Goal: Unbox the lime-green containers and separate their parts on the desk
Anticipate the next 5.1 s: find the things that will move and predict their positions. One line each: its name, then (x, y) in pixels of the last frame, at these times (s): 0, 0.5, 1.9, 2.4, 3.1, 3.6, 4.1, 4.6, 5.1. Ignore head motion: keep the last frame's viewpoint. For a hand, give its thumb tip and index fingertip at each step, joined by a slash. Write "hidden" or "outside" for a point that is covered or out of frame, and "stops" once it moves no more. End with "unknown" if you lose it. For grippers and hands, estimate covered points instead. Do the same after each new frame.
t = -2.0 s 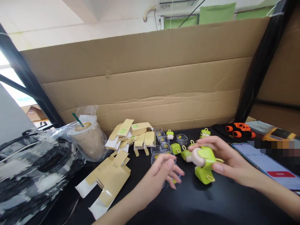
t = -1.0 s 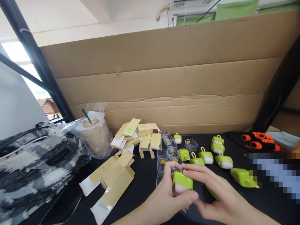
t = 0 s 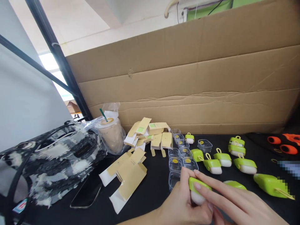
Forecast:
lime-green container cap: (199, 186) (200, 184) (193, 166) (189, 160) (203, 179) (202, 175) (201, 182) (204, 185) (220, 188)
pale pink container body: (197, 198) (197, 194) (206, 175) (228, 170) hidden hidden (232, 172) stops
yellow loop strap: hidden hidden (187, 158) (183, 151) (210, 173) (212, 175) (210, 183) (211, 184) (207, 183)
left hand: (218, 212)/(199, 186) (210, 209)/(203, 183) (200, 175)/(193, 162) (195, 165)/(185, 154) (211, 190)/(201, 167) (208, 180)/(201, 179) (202, 186)/(209, 184) (205, 192)/(209, 185) (198, 187)/(201, 182)
right hand: (213, 207)/(195, 186) (214, 199)/(195, 182) (204, 179)/(201, 157) (228, 171)/(226, 168) (215, 177)/(202, 165) (210, 180)/(206, 175) (212, 188)/(210, 192) (214, 206)/(205, 176) (225, 203)/(203, 172)

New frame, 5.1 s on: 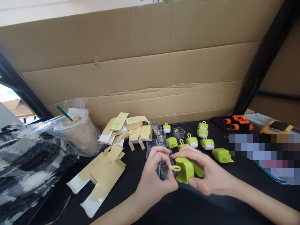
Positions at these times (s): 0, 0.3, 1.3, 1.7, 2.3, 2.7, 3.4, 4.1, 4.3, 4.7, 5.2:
lime-green container cap: (185, 169) (204, 131) (187, 126) stops
yellow loop strap: (175, 168) (183, 159) (182, 169) stops
lime-green container cap: (166, 127) (166, 127) (166, 127) (164, 127) (163, 124) (154, 163) (161, 166) (161, 170) (160, 163) (165, 163) (152, 161)
pale pink container body: (167, 131) (167, 131) (167, 131) (164, 130) (159, 128) (154, 172) (159, 174) (157, 178) (155, 170) (152, 170) (141, 164)
yellow loop strap: (166, 124) (166, 124) (166, 124) (167, 122) (168, 119) (168, 129) (167, 155) (171, 165) (170, 159) (179, 158) (170, 155)
left hand: (168, 173)/(170, 168) (177, 164)/(179, 162) (156, 171)/(162, 171) (155, 177)/(162, 178) (162, 151)/(157, 137) (162, 153)/(164, 146) (174, 179)/(162, 143) (176, 191)/(166, 144) (173, 180)/(159, 142) (169, 174)/(163, 149) (165, 158)/(162, 162)
right hand: (189, 181)/(172, 159) (199, 136)/(201, 126) (185, 126)/(183, 123) (164, 129)/(163, 126) (162, 129)/(161, 120) (166, 173)/(157, 154) (179, 179)/(161, 158) (177, 187)/(161, 162) (175, 179)/(163, 156) (173, 178)/(165, 154) (171, 174)/(163, 151)

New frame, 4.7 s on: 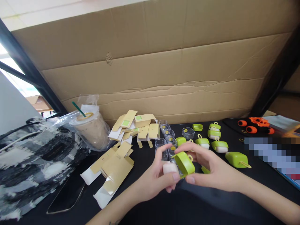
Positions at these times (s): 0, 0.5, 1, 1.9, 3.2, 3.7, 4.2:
lime-green container cap: (185, 164) (172, 160) (174, 162) (191, 153) (209, 121) (185, 121) (185, 126)
pale pink container body: (170, 169) (158, 162) (161, 165) (173, 153) (179, 121) hidden hidden
yellow loop strap: (190, 159) (180, 155) (182, 157) (181, 147) (189, 168) stops
left hand: (182, 175)/(173, 148) (177, 157)/(173, 162) (179, 160)/(177, 167) (188, 160)/(185, 156) (183, 125)/(181, 119) (177, 126)/(174, 123) (178, 129)/(176, 125)
right hand: (185, 179)/(176, 153) (182, 174)/(174, 150) (183, 159)/(179, 156) (188, 161)/(185, 132) (205, 122)/(208, 116) (183, 119)/(182, 117) (183, 125)/(182, 123)

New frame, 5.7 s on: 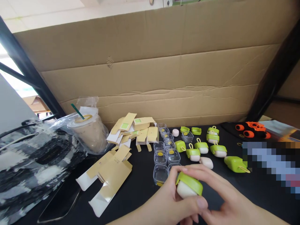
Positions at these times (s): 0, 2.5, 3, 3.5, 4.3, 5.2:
lime-green container cap: (190, 182) (192, 186) (192, 186) (194, 181) (190, 187) (197, 179)
white container body: (187, 191) (192, 199) (192, 199) (192, 194) (189, 197) (191, 199)
right hand: (200, 200)/(185, 173) (201, 203)/(185, 176) (203, 204)/(186, 177) (204, 195)/(188, 173) (200, 195)/(184, 183) (206, 186)/(191, 172)

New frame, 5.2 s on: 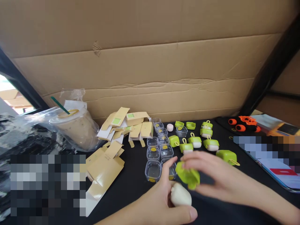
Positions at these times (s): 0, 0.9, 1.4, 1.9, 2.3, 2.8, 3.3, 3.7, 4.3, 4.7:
lime-green container cap: (188, 175) (187, 122) (179, 149) (176, 148) (176, 154) (181, 159) (201, 160) (212, 168) (209, 173) (208, 174)
white container body: (181, 196) (168, 184) (167, 156) (164, 155) (164, 155) (166, 156) (167, 154) (166, 148) (170, 138) (172, 126)
yellow loop strap: hidden hidden (189, 147) (185, 148) (184, 153) (184, 158) (183, 164) (200, 170) (193, 169) (194, 170)
left hand: (196, 220)/(175, 160) (183, 169)/(179, 169) (185, 148)/(183, 149) (182, 149)/(179, 148) (182, 155)/(180, 154) (177, 162)/(176, 160) (182, 158)/(181, 159) (169, 154)/(168, 141) (174, 145)/(175, 135) (176, 130)/(175, 124)
right hand: (196, 182)/(182, 170) (186, 127)/(187, 114) (189, 156)/(186, 138) (185, 152)/(182, 149) (183, 155)/(183, 158) (182, 165)/(174, 150) (183, 163)/(186, 164) (206, 168)/(208, 173) (198, 166)/(200, 174) (197, 171)/(199, 174)

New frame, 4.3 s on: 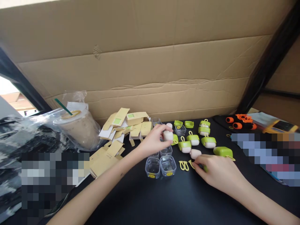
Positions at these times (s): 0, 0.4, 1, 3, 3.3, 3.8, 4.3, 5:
lime-green container cap: (206, 168) (205, 169) (205, 170) (191, 127) stops
white container body: (168, 135) (171, 125) hidden hidden (172, 132) stops
lime-green and white container with loop: (174, 139) (174, 139) (174, 139) (176, 136) (171, 119) (173, 152) (172, 162) (177, 172)
left hand: (172, 142)/(173, 133) (174, 128)/(173, 123) (177, 134)/(173, 130) (176, 146)/(178, 133) (171, 114)/(175, 116) (175, 145)/(172, 140) (185, 174)/(180, 151) (184, 189)/(175, 141)
right hand: (196, 162)/(198, 169) (195, 167)/(197, 169) (196, 168)/(196, 169) (187, 125)/(187, 122) (182, 121)/(179, 118) (174, 158)/(171, 142) (184, 167)/(174, 158) (189, 177)/(169, 159)

